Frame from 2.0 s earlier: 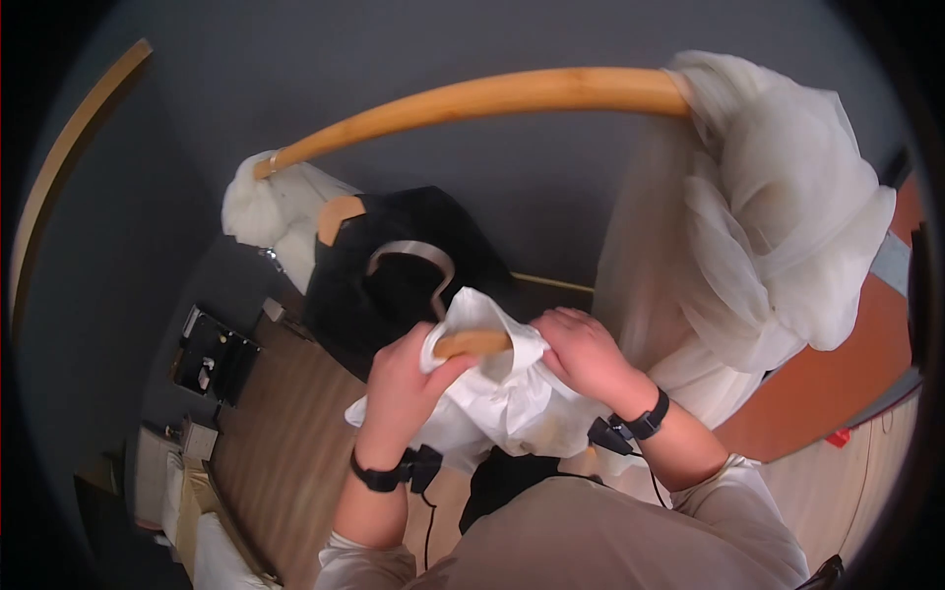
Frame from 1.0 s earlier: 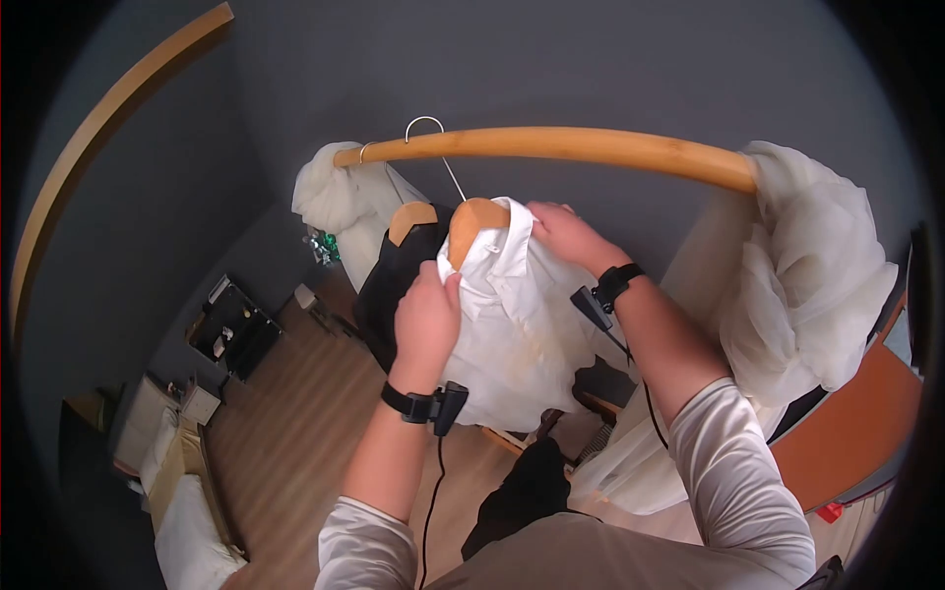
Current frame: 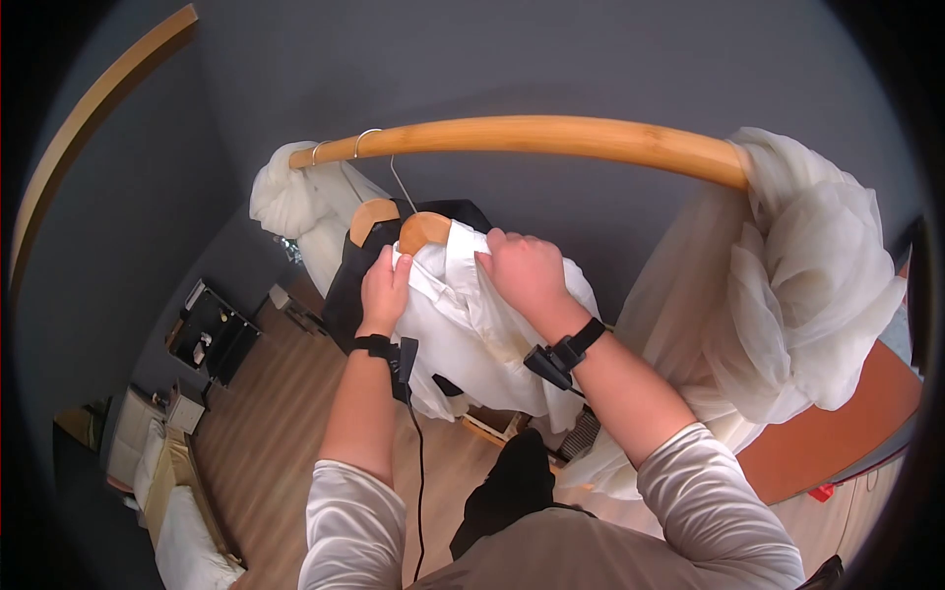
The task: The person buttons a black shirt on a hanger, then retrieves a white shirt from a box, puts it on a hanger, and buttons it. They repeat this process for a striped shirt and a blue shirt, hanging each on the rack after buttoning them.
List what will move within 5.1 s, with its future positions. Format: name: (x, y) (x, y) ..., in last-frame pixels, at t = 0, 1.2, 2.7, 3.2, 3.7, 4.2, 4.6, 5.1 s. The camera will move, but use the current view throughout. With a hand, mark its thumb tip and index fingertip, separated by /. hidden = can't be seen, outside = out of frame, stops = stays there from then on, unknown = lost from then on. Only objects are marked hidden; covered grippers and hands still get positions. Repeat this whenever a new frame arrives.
white shirt: (475, 327) (493, 341) (493, 324) stops
wooden hanger: (422, 230) (462, 236) stops
left hand: (408, 255)/(400, 258) (462, 329)/(458, 305) (486, 344)/(482, 338) (491, 339)/(489, 332) (495, 336)/(494, 324) (500, 337)/(499, 324) (492, 329)/(491, 321) (497, 339)/(489, 323)
right hand: (482, 259)/(501, 253) (503, 299)/(492, 289) (497, 339)/(493, 336) (520, 342)/(517, 320) (514, 340)/(511, 321) (510, 339)/(508, 309) (508, 340)/(510, 304) (514, 330)/(515, 311)

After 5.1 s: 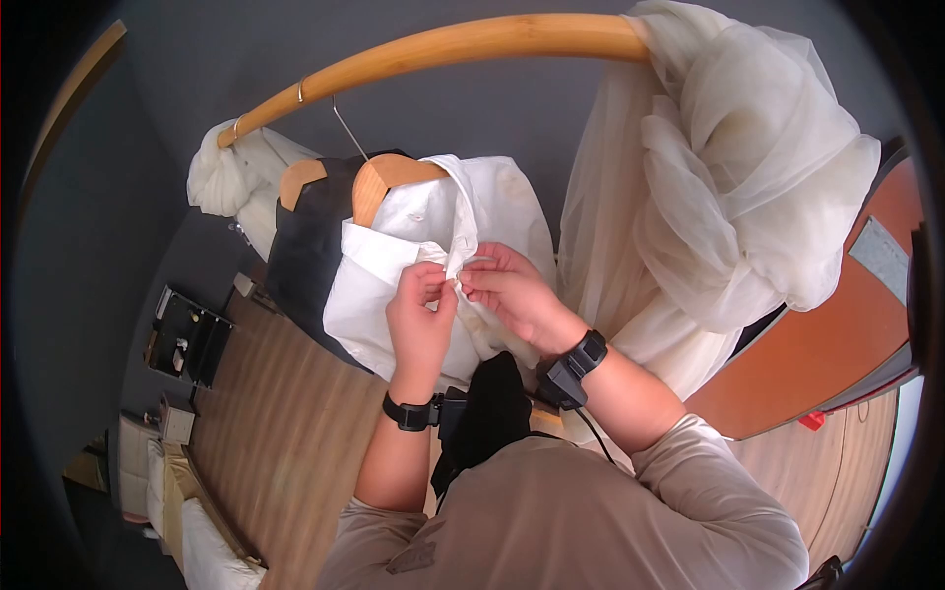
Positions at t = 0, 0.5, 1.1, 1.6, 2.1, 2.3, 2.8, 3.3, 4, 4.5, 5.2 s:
left hand: (449, 285)/(438, 269) (454, 297)/(440, 277) (419, 261)/(411, 249) (428, 244)/(417, 230) (434, 240)/(419, 227) (434, 238)/(419, 225) (431, 234)/(420, 218) (439, 235)/(431, 218) (442, 243)/(434, 224) (432, 242)/(423, 223) (432, 232)/(423, 220)
right hand: (466, 273)/(465, 252) (467, 252)/(468, 251) (460, 253)/(466, 247) (455, 247)/(464, 224) (449, 250)/(461, 238) (445, 251)/(462, 229) (449, 244)/(459, 217) (448, 248)/(457, 218) (459, 231)/(473, 219) (463, 240)/(471, 221) (451, 242)/(464, 234)

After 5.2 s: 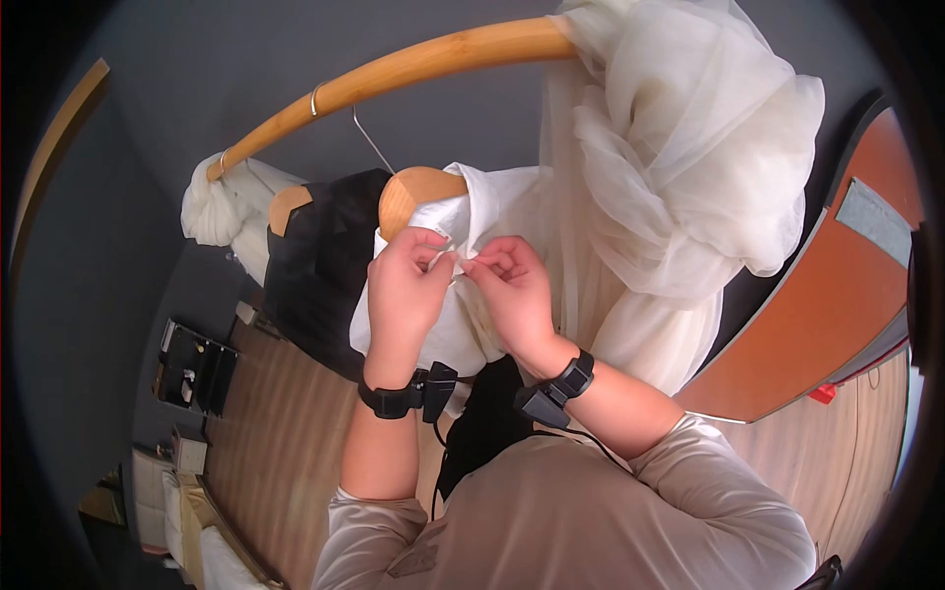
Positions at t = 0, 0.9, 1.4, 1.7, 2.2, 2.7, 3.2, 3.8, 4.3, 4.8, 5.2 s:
white shirt: (456, 292) (452, 289) (460, 291) (456, 294) (462, 297) (454, 306) (427, 290) (391, 283) (401, 299) (417, 300) (392, 296)
wooden hanger: (412, 186) (412, 186) (412, 186) (412, 186) (412, 186) (408, 202) (328, 197) (332, 201) (334, 196) (340, 196) (317, 197)
left hand: (448, 254)/(438, 243) (447, 256)/(444, 239) (452, 257)/(444, 240) (448, 259)/(436, 239) (454, 284)/(442, 250) (351, 263)/(347, 268) (325, 265)/(313, 276) (313, 262)/(308, 280) (345, 293)/(324, 275) (361, 289)/(333, 267) (294, 277)/(290, 271)
right hand: (469, 263)/(481, 254) (460, 264)/(474, 241) (468, 262)/(475, 239) (459, 261)/(464, 244) (488, 254)/(494, 237) (502, 213)/(506, 199) (542, 265)/(554, 225) (512, 261)/(524, 220) (366, 198)/(377, 169) (368, 186)/(370, 188) (416, 199)/(423, 166)

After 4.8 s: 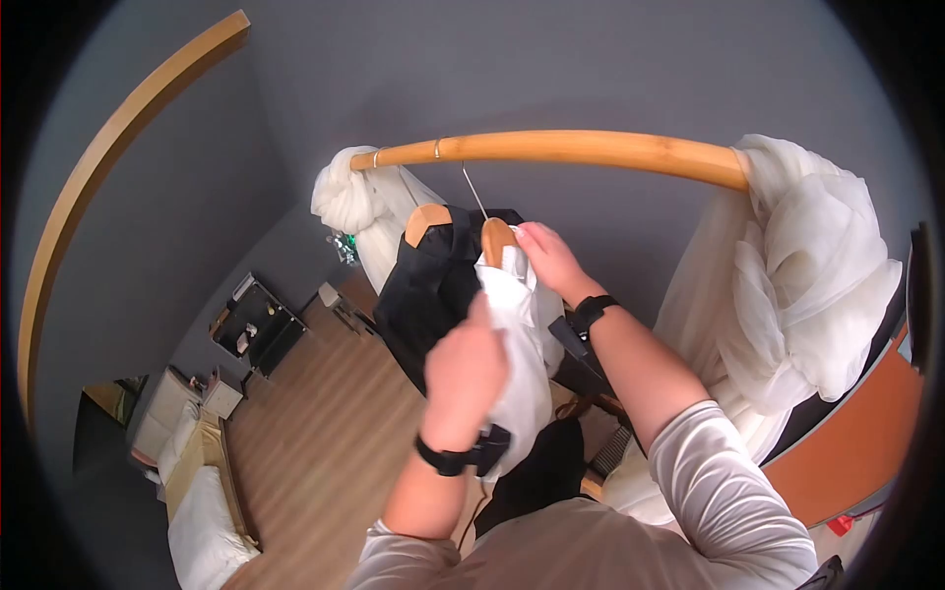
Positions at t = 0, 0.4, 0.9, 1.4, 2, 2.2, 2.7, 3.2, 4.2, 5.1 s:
white shirt: (520, 347) (496, 336) (514, 328) (514, 328) (514, 328) (514, 328) (514, 328) hidden hidden hidden
wooden hanger: (496, 236) (469, 228) (477, 226) (477, 226) (477, 226) (477, 226) (477, 226) hidden hidden hidden
left hand: (498, 332)/(475, 302) (420, 293)/(415, 285) (425, 326)/(404, 303) (405, 587)/(399, 587) outside outside outside outside outside unknown
right hand: (518, 232)/(516, 233) (562, 260)/(575, 230) (603, 390)/(606, 357) (668, 505)/(667, 500) (656, 542)/(658, 544) (675, 556)/(679, 558) (501, 544)/(506, 545) (339, 585)/(345, 583) outside unknown

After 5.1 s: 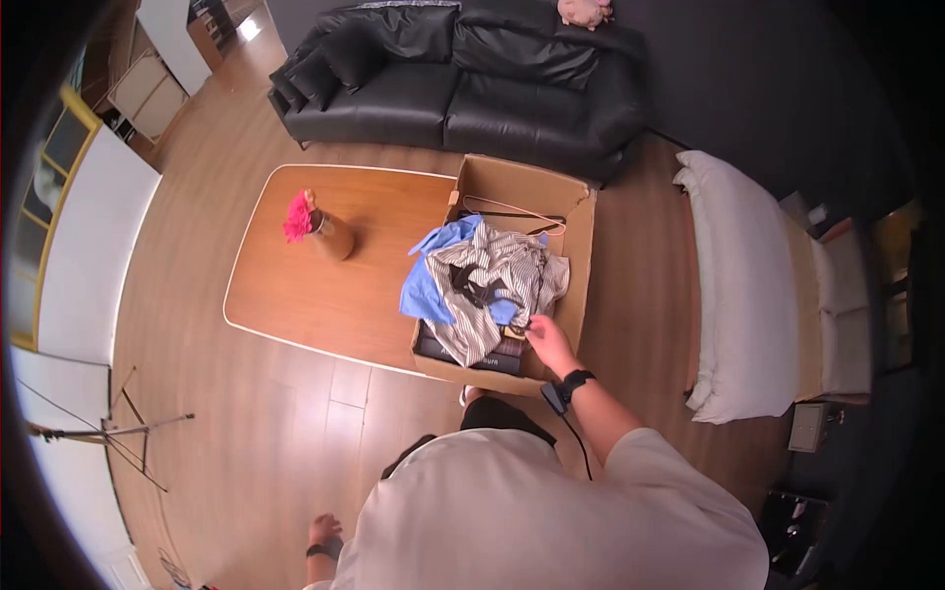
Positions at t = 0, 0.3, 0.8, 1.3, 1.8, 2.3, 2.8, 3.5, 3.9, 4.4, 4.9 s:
striped shirt: (495, 288) (495, 288) (499, 274) (521, 312) (482, 313) (489, 327) (491, 321) (492, 329) (484, 327) (470, 316) (461, 308)
pink hanger: (514, 215) (514, 215) (514, 215) (514, 215) (514, 215) (514, 215) (509, 220) (562, 207) (544, 275) (532, 287) (529, 302)
left hand: (333, 515)/(332, 512) (319, 462)/(321, 460) (423, 268)/(422, 257) (491, 302)/(490, 287) (416, 296)/(401, 293) (436, 293)/(420, 294) (435, 292)/(421, 296) (435, 293)/(420, 296) (434, 303)/(415, 295) (394, 316)/(397, 316) (395, 311)/(414, 302)
right hand: (524, 335)/(530, 319) (508, 294)/(504, 258) (518, 313)/(517, 307) (495, 372)/(495, 367) (541, 278)/(548, 268) (517, 240)/(522, 240) (524, 239)/(523, 240) (551, 231)/(554, 231) (573, 276)/(576, 281) (547, 291)/(541, 277) (522, 274)/(533, 270)

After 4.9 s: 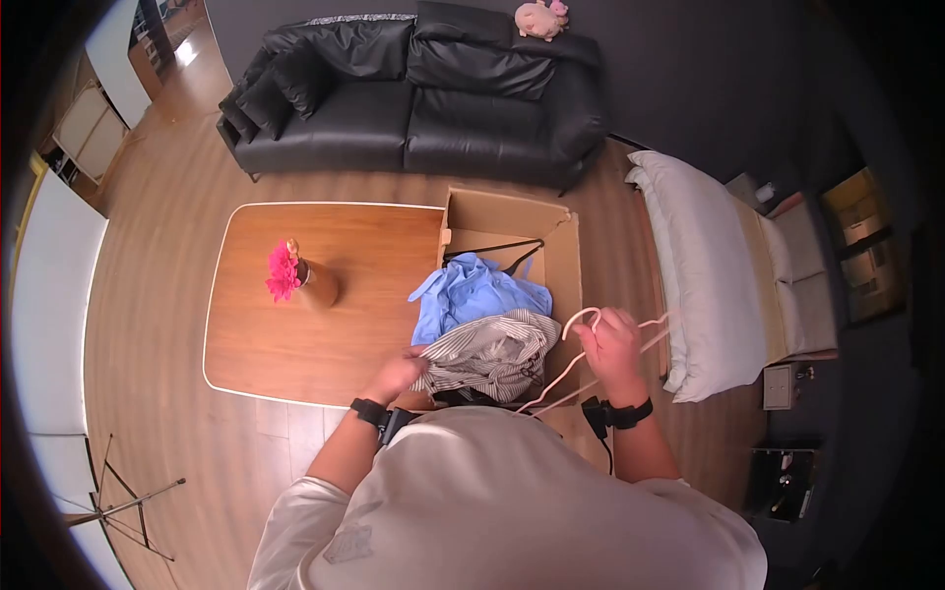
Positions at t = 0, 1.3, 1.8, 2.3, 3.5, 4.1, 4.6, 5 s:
striped shirt: (487, 354) (682, 477) (706, 566) (673, 586) (684, 547) outside outside outside
pink hanger: (594, 361) (690, 523) outside (698, 577) (710, 554) outside outside outside
left hand: (428, 369)/(442, 356) (683, 530)/(704, 522) outside (697, 565)/(698, 561) (725, 539)/(725, 540) outside outside outside
right hand: (574, 331)/(582, 327) (697, 538)/(680, 539) outside outside (665, 566)/(671, 561) outside outside outside

